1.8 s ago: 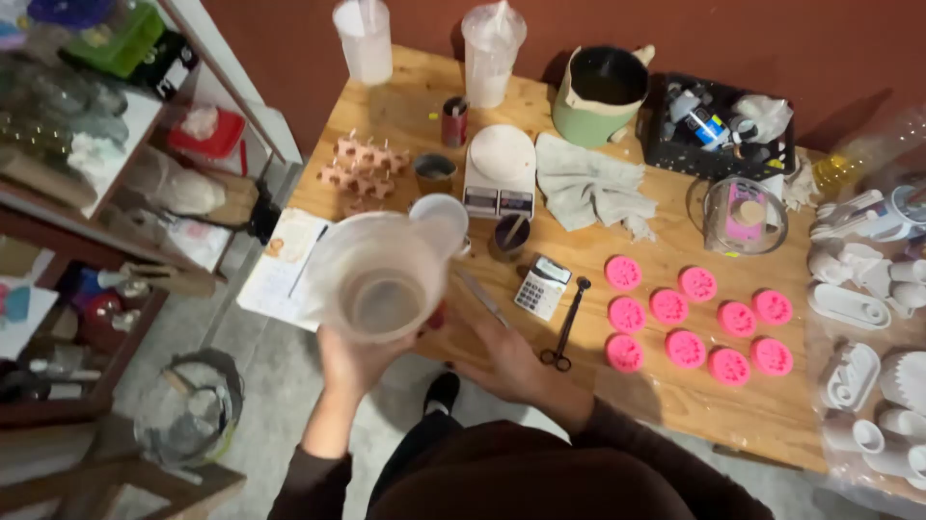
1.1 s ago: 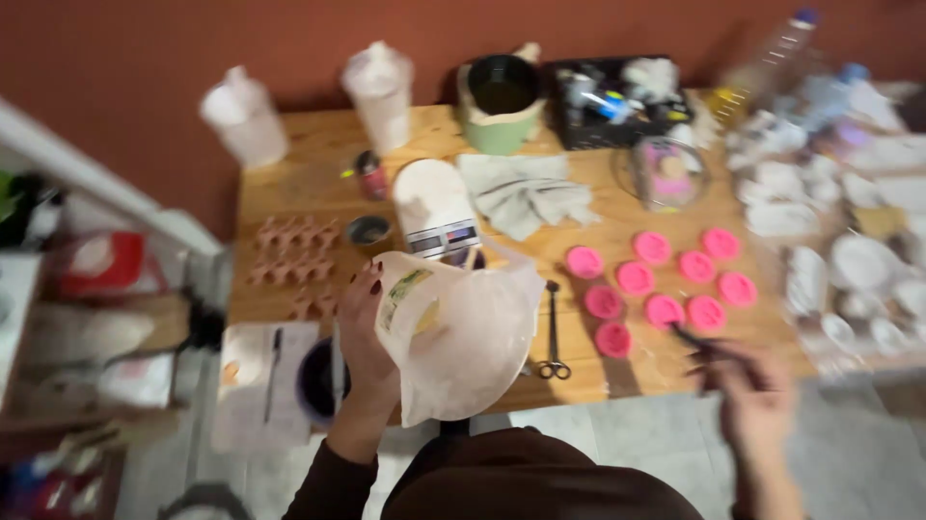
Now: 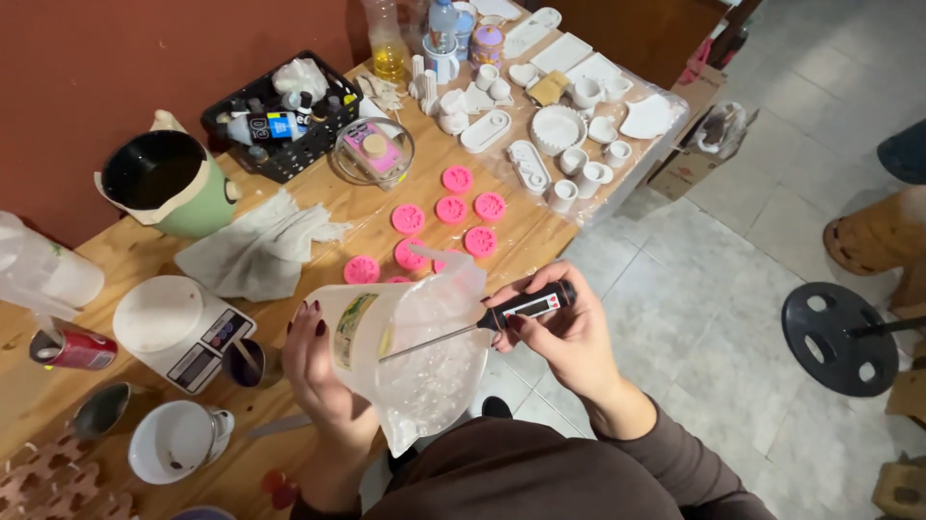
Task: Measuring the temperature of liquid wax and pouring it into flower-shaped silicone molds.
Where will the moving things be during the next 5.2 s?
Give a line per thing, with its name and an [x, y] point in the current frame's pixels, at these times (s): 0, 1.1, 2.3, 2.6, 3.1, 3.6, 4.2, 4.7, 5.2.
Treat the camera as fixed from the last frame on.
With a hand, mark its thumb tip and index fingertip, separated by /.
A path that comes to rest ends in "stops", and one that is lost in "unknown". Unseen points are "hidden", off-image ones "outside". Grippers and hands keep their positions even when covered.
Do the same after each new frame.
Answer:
digital probe thermometer: [524, 306] [477, 349] [481, 352] [482, 350] [480, 370] [481, 358] [479, 367] [479, 362] [480, 356]
right hand: [521, 321]/[531, 289] [488, 365]/[481, 332] [494, 366]/[484, 336] [492, 372]/[482, 342] [494, 385]/[481, 354] [495, 368]/[485, 337] [490, 382]/[479, 351] [491, 370]/[486, 340] [491, 381]/[484, 348]

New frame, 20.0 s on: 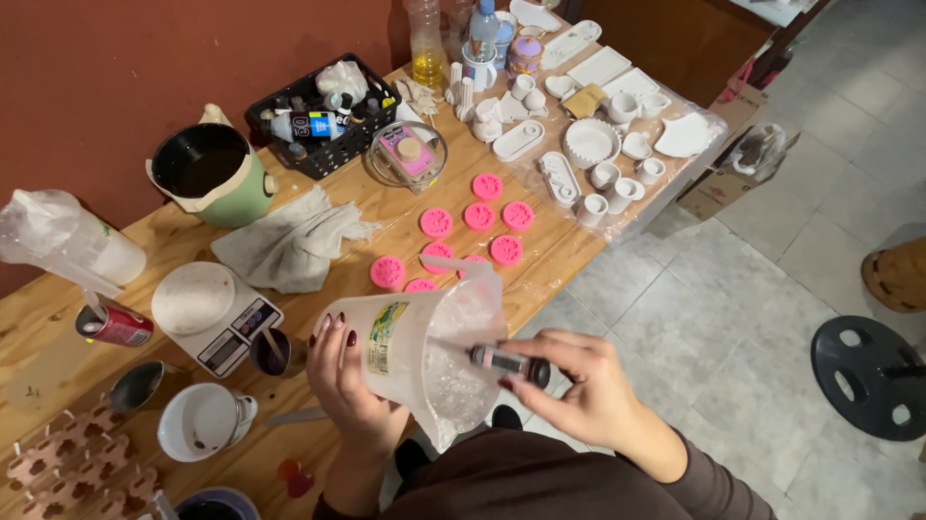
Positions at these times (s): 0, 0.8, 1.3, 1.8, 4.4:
translucent plastic measuring jug with green-yellow label: [420, 351] [515, 356] [648, 334] [720, 293] [713, 304]
digital probe thermometer: [505, 363] [576, 334] [695, 315] [777, 294] [781, 316]
small white textured plaster cup: [488, 118] [488, 118] [488, 118] [488, 118] [498, 99]
left hand: [415, 352]/[353, 335] [503, 372]/[454, 319] [635, 348]/[627, 286] [561, 221]/[575, 170] [498, 145]/[464, 121]
right hand: [511, 377]/[507, 344] [582, 338]/[575, 292] [686, 324]/[671, 293] [775, 291]/[776, 272] [804, 312]/[808, 301]

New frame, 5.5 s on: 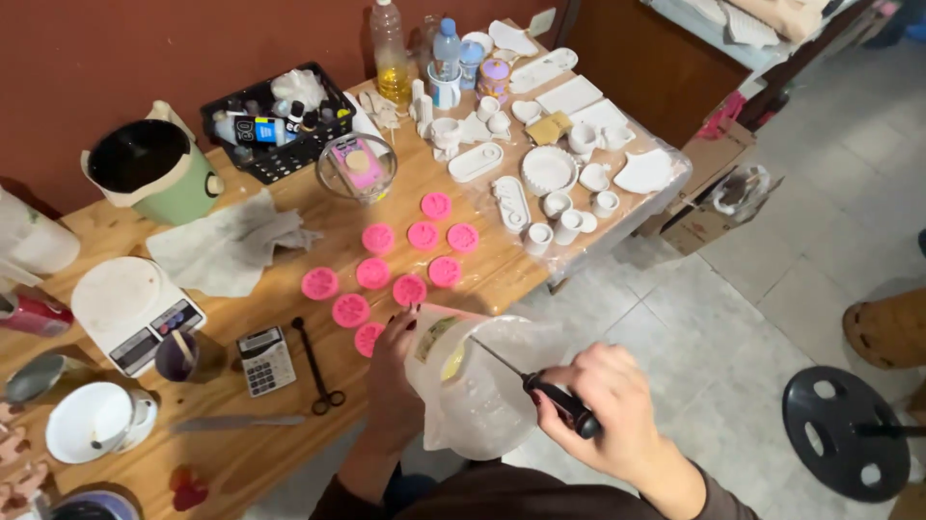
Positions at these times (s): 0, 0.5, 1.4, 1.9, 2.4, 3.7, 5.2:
translucent plastic measuring jug with green-yellow label: [477, 376] [377, 390] [363, 389] [361, 393] [349, 393] [357, 390] [363, 389]
digital probe thermometer: [556, 399] [429, 425] [407, 442] [415, 427] [407, 442] stops
left hand: [459, 371]/[421, 322] [348, 386]/[317, 337] [331, 388]/[298, 339] [330, 386]/[296, 342] [324, 383]/[283, 345] [327, 381]/[291, 341] [340, 392]/[299, 342]
right hand: [536, 395]/[546, 369] [412, 430]/[424, 415] [396, 441]/[406, 425] [394, 444]/[404, 428] [391, 455]/[395, 425] [388, 449]/[388, 418] [391, 446]/[394, 415]

